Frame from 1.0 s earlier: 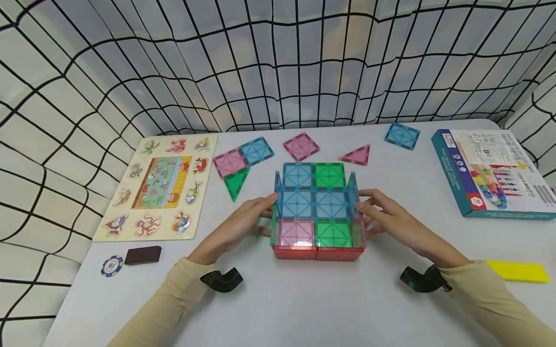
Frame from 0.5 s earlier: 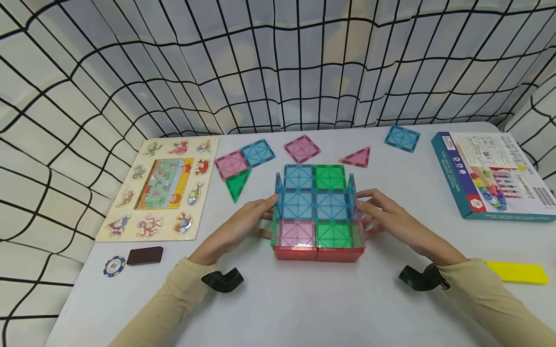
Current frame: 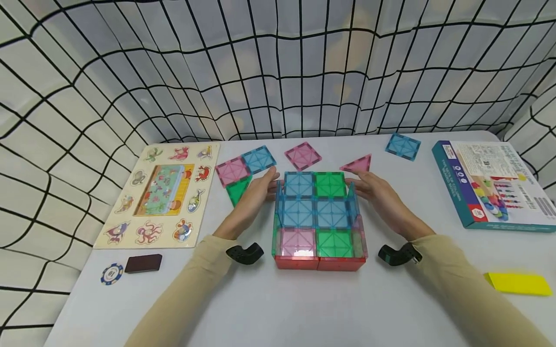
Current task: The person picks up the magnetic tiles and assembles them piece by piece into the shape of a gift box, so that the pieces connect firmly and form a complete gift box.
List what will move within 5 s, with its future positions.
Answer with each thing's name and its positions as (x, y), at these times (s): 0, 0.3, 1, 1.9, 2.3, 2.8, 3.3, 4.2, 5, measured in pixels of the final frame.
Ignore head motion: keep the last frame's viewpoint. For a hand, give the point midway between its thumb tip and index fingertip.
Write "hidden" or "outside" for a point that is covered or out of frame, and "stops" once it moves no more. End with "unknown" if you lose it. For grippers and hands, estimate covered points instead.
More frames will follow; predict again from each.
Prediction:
blue square tile: (402, 147) (402, 147) (402, 147) (401, 144) (399, 145) (399, 156) (403, 163) (336, 194) (332, 195)
left hand: (266, 171) (264, 171) (271, 177) (272, 183) stops
right hand: (345, 171) (352, 168) (337, 181) (383, 145) (389, 147) (394, 154) (399, 151) (325, 176) (323, 187)

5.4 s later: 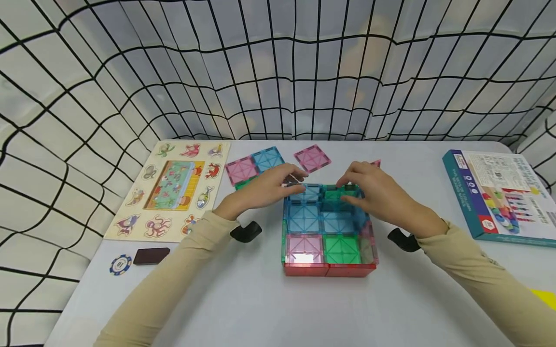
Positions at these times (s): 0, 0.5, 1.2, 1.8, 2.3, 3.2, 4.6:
left hand: (295, 184) (314, 187) (310, 184) (311, 201) (313, 199) (315, 206) (312, 186)

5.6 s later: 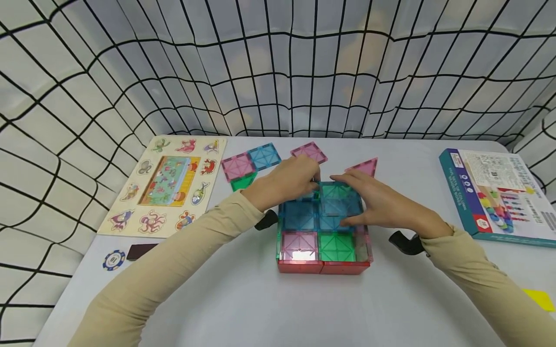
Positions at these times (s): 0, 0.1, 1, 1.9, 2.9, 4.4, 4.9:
pink square tile: (309, 153) (309, 153) (309, 153) (306, 157) (302, 198) stops
left hand: (309, 185) (309, 185) (279, 159) (297, 153) (292, 198) (257, 147) (253, 146)
right hand: (323, 201) (324, 201) (341, 176) (349, 183) (327, 199) stops

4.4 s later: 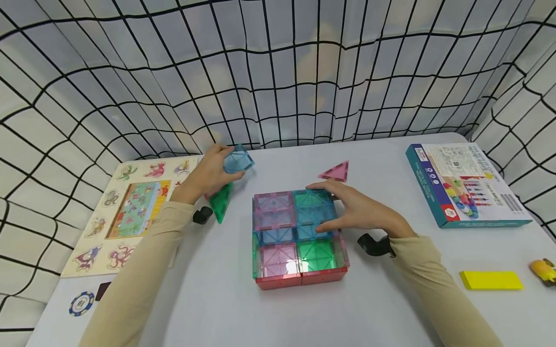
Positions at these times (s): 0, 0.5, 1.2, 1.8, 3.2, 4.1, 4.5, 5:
blue square tile: (238, 161) (231, 161) (236, 182) (277, 254) (262, 257) (260, 264) stops
left hand: (228, 161) (223, 161) (230, 184) (271, 251) (263, 250) (256, 248) stops
right hand: (301, 208) (300, 208) (300, 208) (300, 207) (281, 238) (323, 187) (316, 190) (318, 190)

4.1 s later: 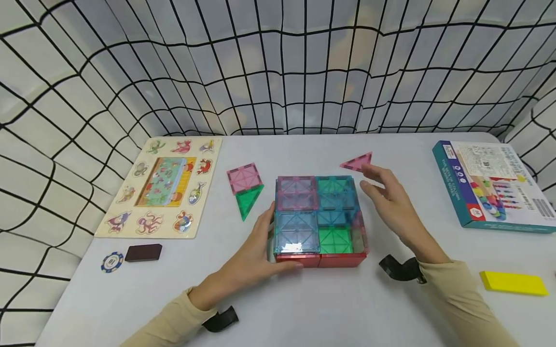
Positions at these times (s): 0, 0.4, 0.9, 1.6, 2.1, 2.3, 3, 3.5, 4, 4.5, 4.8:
pink square tile: (245, 178) (245, 178) (245, 178) (246, 178) (244, 175) (236, 174) (238, 171) (238, 165) (295, 206) (323, 228) (331, 233)
green triangle tile: (248, 200) (248, 200) (248, 200) (248, 200) (249, 201) (242, 201) (260, 200) (366, 185) (393, 222) (386, 224) (382, 226)
left hand: (277, 229) (281, 228) (280, 228) (237, 171) (234, 174) (229, 175) (228, 178) (231, 169) (284, 210) (305, 232) (312, 235)
right hand: (348, 176) (339, 179) (341, 179) (338, 178) (337, 182) (338, 181) (279, 201) (356, 191) (383, 215) (327, 225) (324, 230)

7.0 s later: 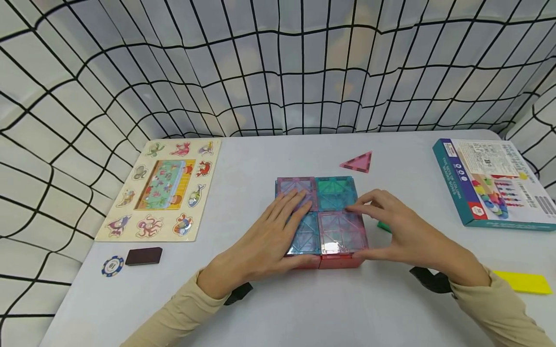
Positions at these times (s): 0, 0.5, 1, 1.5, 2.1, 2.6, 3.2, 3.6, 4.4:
left hand: (302, 229) (302, 228) (304, 227) (302, 225) (264, 213) (267, 202) (269, 191) (300, 219) (346, 243)
right hand: (340, 233) (337, 233) (337, 232) (339, 232) (356, 225) (351, 212) (344, 197) (345, 220) (349, 231)

